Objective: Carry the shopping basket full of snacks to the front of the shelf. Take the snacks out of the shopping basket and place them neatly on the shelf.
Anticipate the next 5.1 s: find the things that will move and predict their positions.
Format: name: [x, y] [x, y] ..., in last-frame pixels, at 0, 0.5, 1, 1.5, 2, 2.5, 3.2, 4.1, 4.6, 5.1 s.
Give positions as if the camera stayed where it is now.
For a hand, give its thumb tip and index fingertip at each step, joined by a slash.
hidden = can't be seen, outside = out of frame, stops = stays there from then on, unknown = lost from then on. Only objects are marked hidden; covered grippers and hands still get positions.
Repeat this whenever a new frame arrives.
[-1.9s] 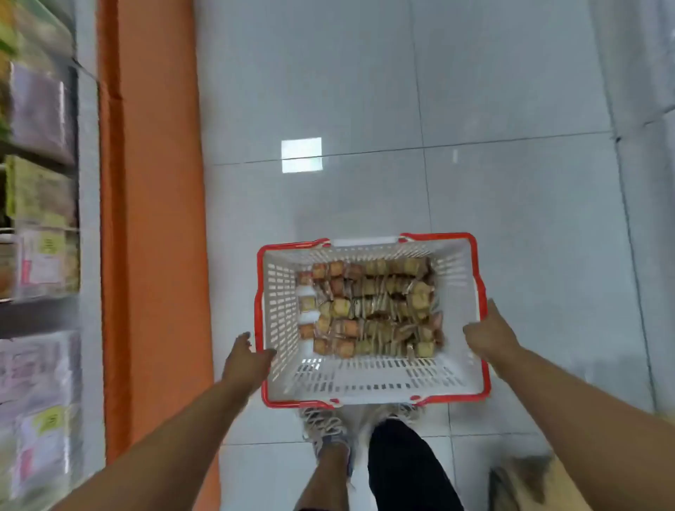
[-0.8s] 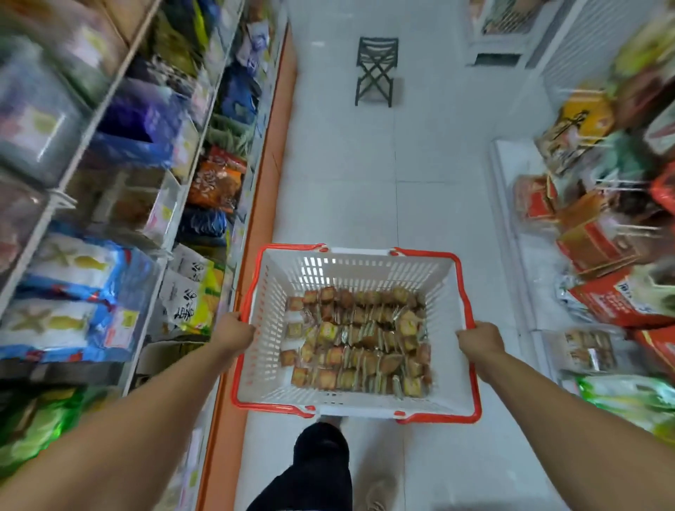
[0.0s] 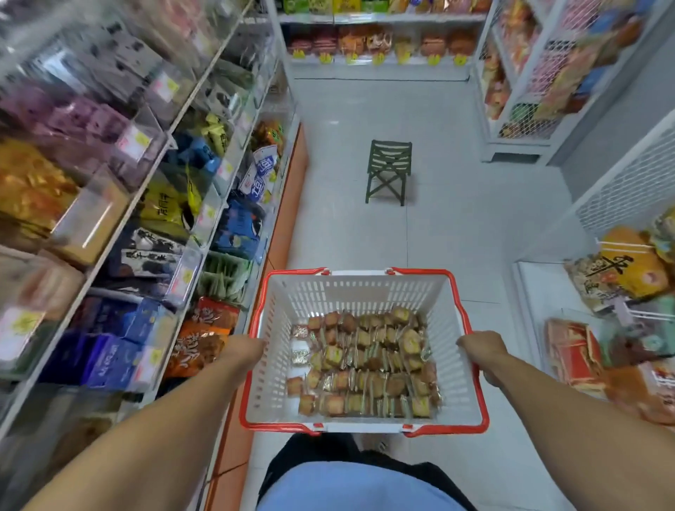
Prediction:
white shopping basket with red handles: [363, 352] [367, 217] [362, 131] [349, 84] [330, 74] [334, 106] [335, 161] [325, 163] stops
left hand: [262, 343]/[256, 357] [290, 217]/[284, 226] [300, 132]/[296, 141] [298, 101]/[295, 114] [298, 94]/[296, 105] [322, 126]/[327, 135] [326, 185]/[329, 190] [322, 162]/[320, 164] [334, 172]/[330, 177] [339, 177]/[334, 181]
right hand: [460, 347]/[463, 350] [441, 205]/[444, 205] [420, 120]/[422, 119] [390, 60]/[391, 60] [360, 47]/[359, 50] [338, 80]/[340, 85] [338, 137]/[338, 140] [326, 151]/[318, 157] [332, 160]/[323, 166] [346, 171]/[333, 176]

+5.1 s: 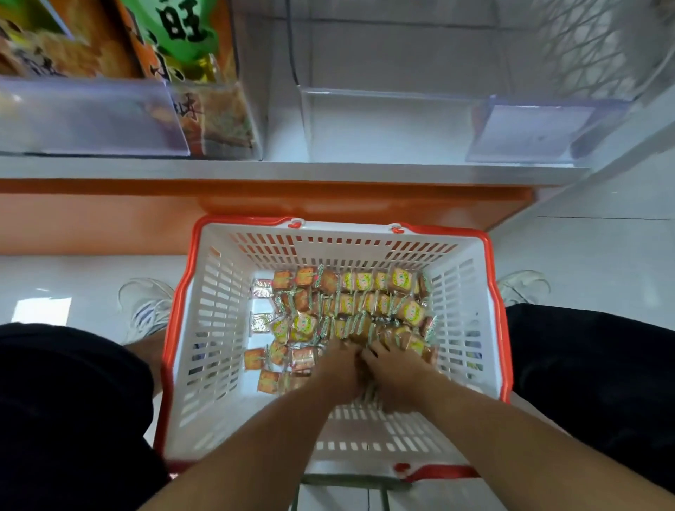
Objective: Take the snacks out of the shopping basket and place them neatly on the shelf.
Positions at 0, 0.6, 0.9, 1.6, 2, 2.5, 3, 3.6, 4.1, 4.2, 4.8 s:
small stack of wrapped biscuits: [364, 353] [374, 306] [395, 184] outside outside outside outside outside outside outside outside
handful of wrapped biscuits: [353, 356] [330, 307] [340, 199] [346, 79] [359, 81] [354, 71] [384, 14] [397, 32] [394, 29] [395, 27] outside
left hand: [358, 372]/[355, 352] [336, 295]/[345, 297] [344, 151]/[380, 165] outside/[380, 48] outside/[388, 41] outside/[382, 3] outside outside outside outside outside
right hand: [385, 399]/[365, 350] [361, 315]/[351, 287] [367, 140]/[348, 126] outside outside outside outside outside outside outside outside

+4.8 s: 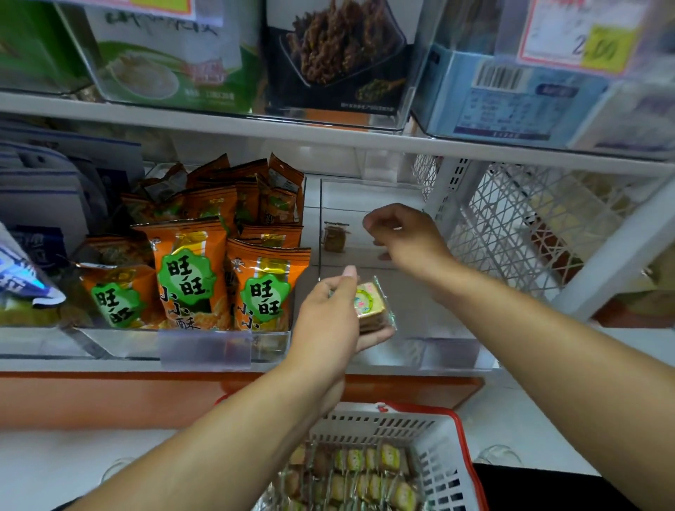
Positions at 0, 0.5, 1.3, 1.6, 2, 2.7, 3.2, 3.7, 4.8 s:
handful of wrapped biscuits: [368, 305] [366, 300] [382, 310] [417, 279] [387, 306] [363, 261] [335, 251] [336, 256] [332, 258]
left hand: [354, 264]/[367, 279] [356, 294]/[365, 271] [357, 292]/[376, 267] [345, 287]/[353, 257] [369, 281]/[350, 264] [385, 319]/[386, 274] [384, 316]/[381, 275] [388, 328]/[381, 283] outside/[324, 503]
right hand: [363, 222]/[364, 225] [415, 280]/[415, 259] [394, 312]/[373, 299] [431, 284]/[416, 267] [410, 330]/[390, 300] [358, 276]/[357, 252] [337, 254]/[351, 225] [331, 259]/[346, 232] outside/[353, 491]

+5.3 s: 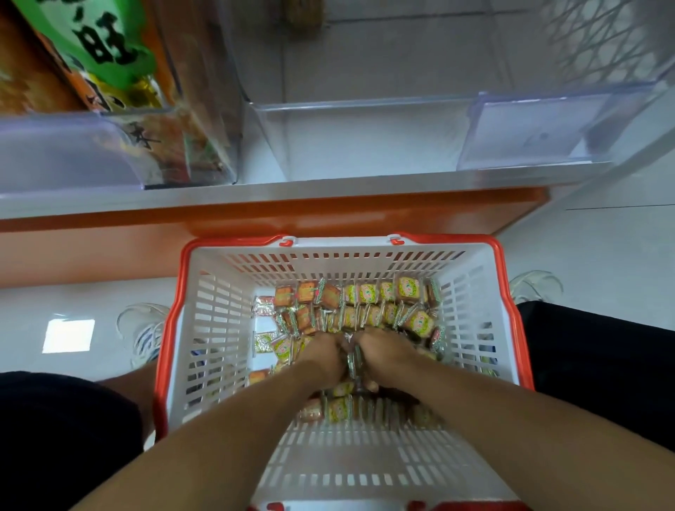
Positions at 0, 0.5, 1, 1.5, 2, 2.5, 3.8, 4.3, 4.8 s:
stack of wrapped biscuits: [355, 358] [355, 287] [404, 115] [420, 149] [491, 67] [432, 65] [311, 8] [309, 19] [301, 20]
handful of wrapped biscuits: [346, 356] [330, 314] [341, 248] [316, 168] [355, 87] outside [348, 84] [336, 90] [297, 52]
left hand: [339, 364]/[350, 355] [324, 300]/[348, 296] [359, 244]/[429, 183] [353, 105]/[379, 86] outside/[352, 14] outside [362, 75]/outside [346, 83]/outside outside
right hand: [371, 376]/[357, 349] [346, 320]/[347, 299] [364, 254]/[351, 167] [388, 214]/[345, 54] [511, 121]/outside [463, 66]/[372, 49] [304, 43]/outside [295, 30]/outside [292, 11]/outside

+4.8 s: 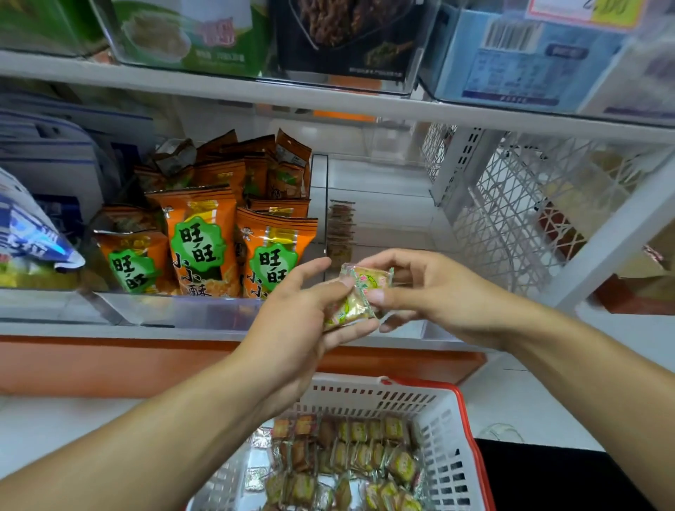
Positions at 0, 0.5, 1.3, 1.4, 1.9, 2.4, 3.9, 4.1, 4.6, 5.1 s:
handful of wrapped biscuits: [359, 295] [359, 313] [356, 258] [346, 258] [342, 263] stops
stack of wrapped biscuits: hidden hidden hidden hidden hidden hidden [361, 464] [353, 461] [371, 388] [380, 293]
handful of wrapped biscuits: hidden hidden hidden hidden hidden hidden [354, 463] [344, 473] [348, 396] [350, 311]
left hand: [348, 277]/[341, 258] [335, 277]/[356, 267] [360, 306]/[336, 257] [354, 307]/[335, 256] [357, 316]/[347, 268] [349, 410]/[360, 390] [362, 464]/[363, 453] [363, 459]/[358, 458] [379, 382]/[388, 383] [367, 291]/[372, 289]
right hand: [366, 295]/[356, 281] [369, 318]/[374, 298] [359, 273]/[358, 255] [344, 272]/[340, 261] [337, 265]/[367, 242] [359, 330]/[354, 334] [372, 478]/[353, 444] [364, 474]/[355, 464] [385, 401]/[363, 352] [392, 292]/[391, 270]

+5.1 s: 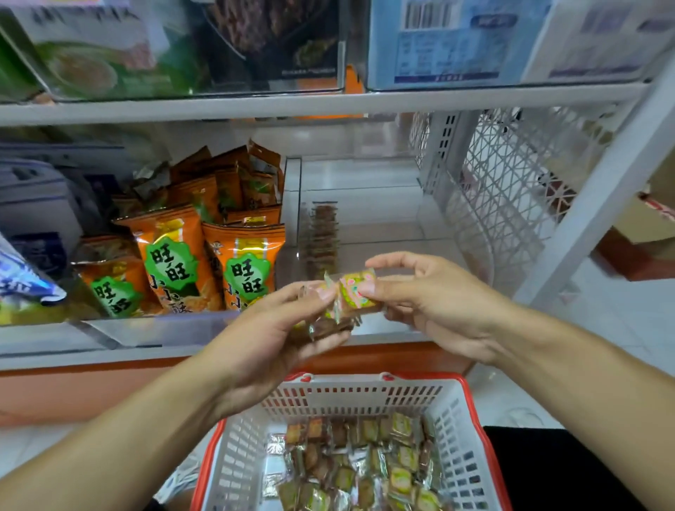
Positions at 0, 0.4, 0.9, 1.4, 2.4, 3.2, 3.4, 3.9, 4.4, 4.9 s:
stack of wrapped biscuits: [356, 292] [354, 290] [348, 296] [367, 270] [316, 289] stops
handful of wrapped biscuits: [322, 314] [320, 306] [300, 296] [300, 289] [331, 328] [336, 289] [338, 294] [357, 267] [336, 290] [331, 309]
left hand: [331, 292]/[345, 289] [330, 285]/[333, 279] [330, 295]/[326, 267] [319, 291]/[298, 247] [346, 312]/[307, 271] [298, 294]/[315, 282] [302, 292]/[316, 280] [321, 309]/[300, 276] [327, 322]/[307, 284] [330, 323]/[308, 283]
right hand: [360, 290]/[362, 268] [361, 290]/[345, 277] [365, 308]/[336, 291] [374, 288]/[351, 271] [337, 282]/[334, 251] [351, 293]/[344, 271] [349, 298]/[335, 282] [359, 282]/[354, 250] [342, 298]/[334, 282] [332, 304]/[357, 303]

